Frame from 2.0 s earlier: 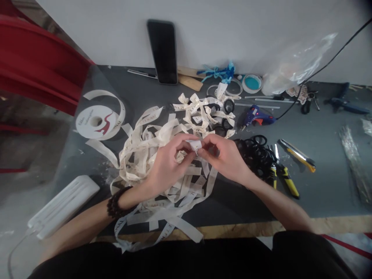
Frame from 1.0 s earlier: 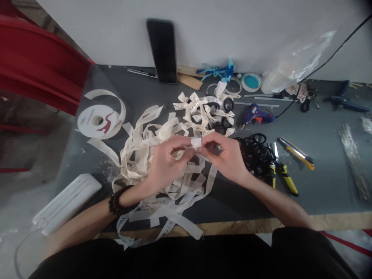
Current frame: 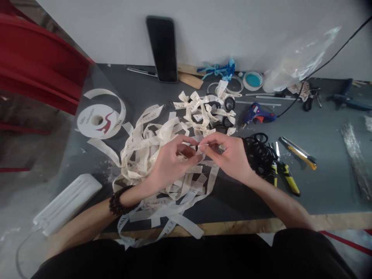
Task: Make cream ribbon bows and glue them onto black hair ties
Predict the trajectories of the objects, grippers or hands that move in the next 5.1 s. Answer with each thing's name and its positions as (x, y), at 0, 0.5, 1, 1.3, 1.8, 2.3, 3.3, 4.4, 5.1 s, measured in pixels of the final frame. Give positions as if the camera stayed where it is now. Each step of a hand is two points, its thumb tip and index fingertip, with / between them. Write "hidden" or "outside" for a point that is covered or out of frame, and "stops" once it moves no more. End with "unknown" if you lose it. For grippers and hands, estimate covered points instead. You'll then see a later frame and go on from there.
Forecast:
white printed ribbon bow: (199, 150) (201, 150) (203, 158) (204, 156) (205, 155) (198, 143) (199, 146) (195, 145) (197, 144)
left hand: (202, 156)/(197, 146) (204, 157)/(200, 160) (204, 159)/(199, 166) (205, 158)/(200, 159) (206, 165)/(198, 157) (199, 152)/(191, 151) (196, 154)/(188, 150) (199, 150)/(188, 146) (191, 146)/(184, 153)
right hand: (200, 147)/(200, 146) (203, 144)/(203, 143) (202, 144)/(202, 143) (203, 143)/(203, 143) (206, 139)/(208, 139) (199, 150)/(202, 147) (197, 155)/(196, 137) (199, 153)/(202, 144) (204, 145)/(203, 134)

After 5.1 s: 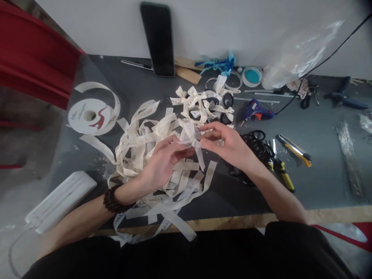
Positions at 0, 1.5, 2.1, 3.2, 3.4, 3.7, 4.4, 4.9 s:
white printed ribbon bow: (194, 140) (191, 148) (194, 143) (226, 109) (220, 99) stops
cream printed ribbon strip: hidden hidden hidden hidden (183, 145) (186, 139) (195, 144) (192, 149)
left hand: (188, 143)/(180, 149) (194, 146)/(185, 135) (189, 141)/(188, 138) (180, 145)/(177, 142) (181, 145)/(180, 145) (188, 152)/(191, 151) (183, 144)/(182, 147) (182, 151)/(179, 153)
right hand: (201, 141)/(200, 130) (202, 141)/(202, 142) (206, 138)/(205, 125) (233, 117)/(240, 97) (218, 128)/(219, 108) (198, 151)/(190, 141) (215, 144)/(202, 138) (201, 150)/(200, 148)

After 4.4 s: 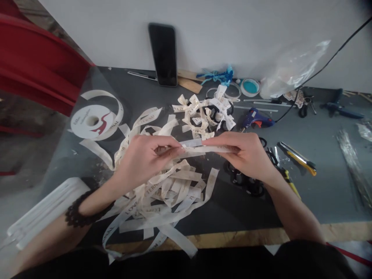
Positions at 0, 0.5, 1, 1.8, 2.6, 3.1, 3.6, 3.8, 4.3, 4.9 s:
cream printed ribbon strip: (196, 150) (193, 156) (192, 163) (197, 165) (196, 158) (193, 165) (197, 164) (198, 166) (203, 163) (203, 154)
left hand: (185, 150)/(184, 154) (183, 157)/(179, 160) (189, 161)/(189, 165) (191, 166)/(182, 175) (180, 170)/(197, 166) (179, 173)/(196, 169) (182, 178)/(198, 174) (182, 181)/(204, 177) (187, 169)/(194, 171) (182, 154)/(186, 155)
right hand: (217, 150)/(204, 144) (203, 156)/(201, 155) (196, 163)/(196, 168) (203, 162)/(206, 170) (201, 157)/(195, 159) (199, 160)/(194, 167) (204, 161)/(200, 164) (202, 163)/(200, 166) (208, 157)/(211, 160) (226, 157)/(228, 162)

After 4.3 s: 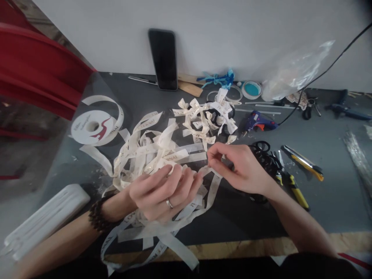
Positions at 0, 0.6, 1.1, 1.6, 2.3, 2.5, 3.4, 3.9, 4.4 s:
cream printed ribbon strip: (205, 170) (204, 160) (203, 164) (197, 163) (196, 165) (196, 165) (193, 160) (195, 158) (194, 165)
left hand: (187, 176)/(195, 177) (183, 159)/(187, 161) (196, 170)/(196, 174) (191, 161)/(188, 170) (186, 167)/(183, 169) (184, 166)/(180, 170) (178, 162)/(173, 164) (177, 157)/(176, 159) (173, 171)/(172, 174)
right hand: (210, 164)/(213, 167) (228, 163)/(230, 168) (211, 168)/(210, 164) (206, 163)/(207, 166) (208, 163)/(210, 167) (209, 163)/(210, 166) (212, 159)/(214, 161) (216, 158)/(217, 160) (216, 159)/(214, 163)

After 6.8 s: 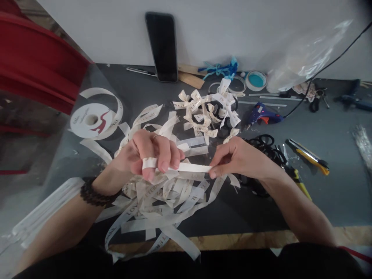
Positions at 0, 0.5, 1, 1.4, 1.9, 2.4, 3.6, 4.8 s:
cream printed ribbon strip: (189, 167) (201, 163) (193, 172) (198, 159) (194, 162) (199, 165) (201, 169) (196, 177)
left hand: (141, 174)/(142, 171) (185, 153)/(180, 160) (171, 154)/(167, 170) (152, 151)/(156, 172) (177, 163)/(171, 170) (193, 164)/(193, 167) (198, 173)/(200, 179) (184, 183)/(173, 180)
right hand: (208, 177)/(207, 172) (218, 165)/(218, 164) (229, 175)/(224, 185) (234, 151)/(229, 163) (224, 165)/(222, 163) (213, 169)/(208, 169) (203, 170)/(206, 164) (208, 171)/(208, 161)

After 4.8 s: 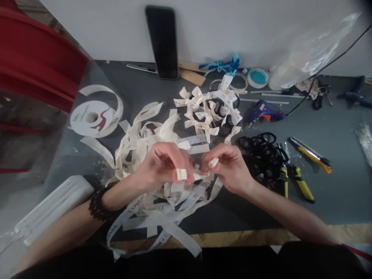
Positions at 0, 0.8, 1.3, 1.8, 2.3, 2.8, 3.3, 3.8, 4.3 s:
cream printed ribbon strip: (198, 174) (199, 170) (198, 159) (195, 165) (192, 163) (195, 159) (197, 158) (198, 163) (200, 161)
left hand: (186, 181)/(174, 177) (184, 175)/(180, 175) (200, 165)/(198, 156) (202, 172)/(190, 167) (199, 170)/(186, 163) (202, 170)/(187, 163) (201, 164)/(193, 161) (198, 164)/(195, 166) (196, 161)/(197, 170)
right hand: (210, 168)/(210, 159) (206, 154)/(206, 153) (200, 157)/(203, 152) (192, 169)/(201, 162) (194, 163)/(195, 159) (198, 155)/(200, 158) (200, 151)/(203, 156) (196, 153)/(200, 158) (196, 155)/(203, 144)

